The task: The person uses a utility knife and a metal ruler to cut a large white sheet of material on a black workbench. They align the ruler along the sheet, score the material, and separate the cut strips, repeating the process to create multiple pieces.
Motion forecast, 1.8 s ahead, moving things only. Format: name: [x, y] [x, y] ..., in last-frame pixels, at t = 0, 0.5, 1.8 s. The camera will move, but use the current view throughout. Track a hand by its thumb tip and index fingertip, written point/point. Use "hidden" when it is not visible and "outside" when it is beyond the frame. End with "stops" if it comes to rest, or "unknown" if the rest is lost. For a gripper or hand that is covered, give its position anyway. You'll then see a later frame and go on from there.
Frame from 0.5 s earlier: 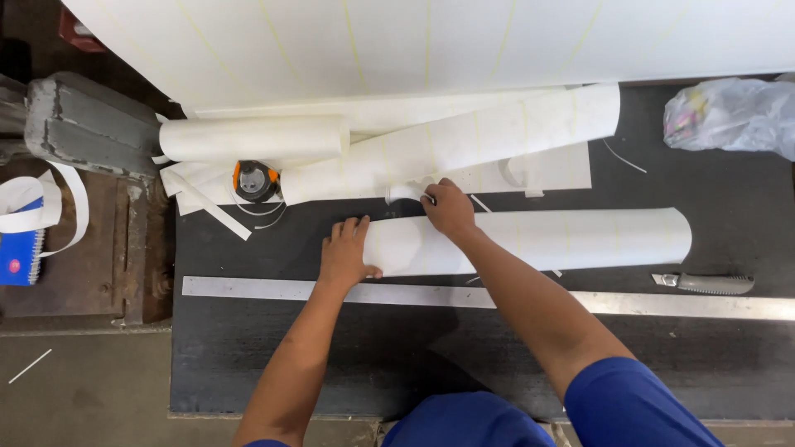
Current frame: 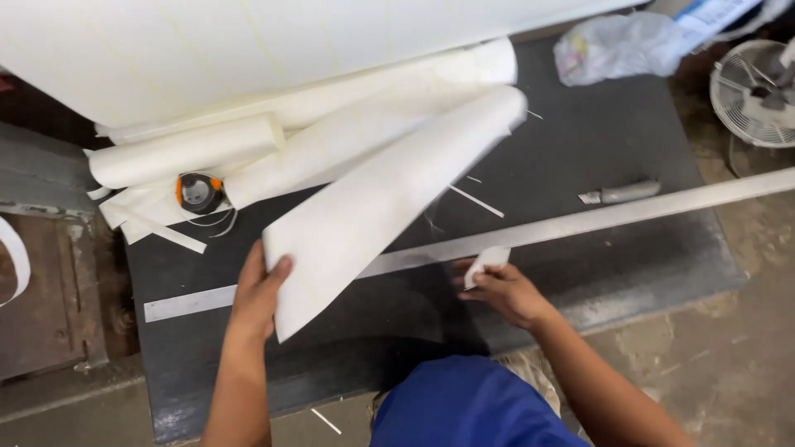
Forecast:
curled white sheet: [388, 205] [389, 416] [501, 304]
small curled white strip: [487, 263] [418, 390] [562, 246]
left hand: [296, 257]/[281, 239] outside/[360, 439] [358, 370]/[353, 379]
right hand: [471, 279]/[463, 271] [440, 419]/[421, 399] [579, 260]/[580, 255]

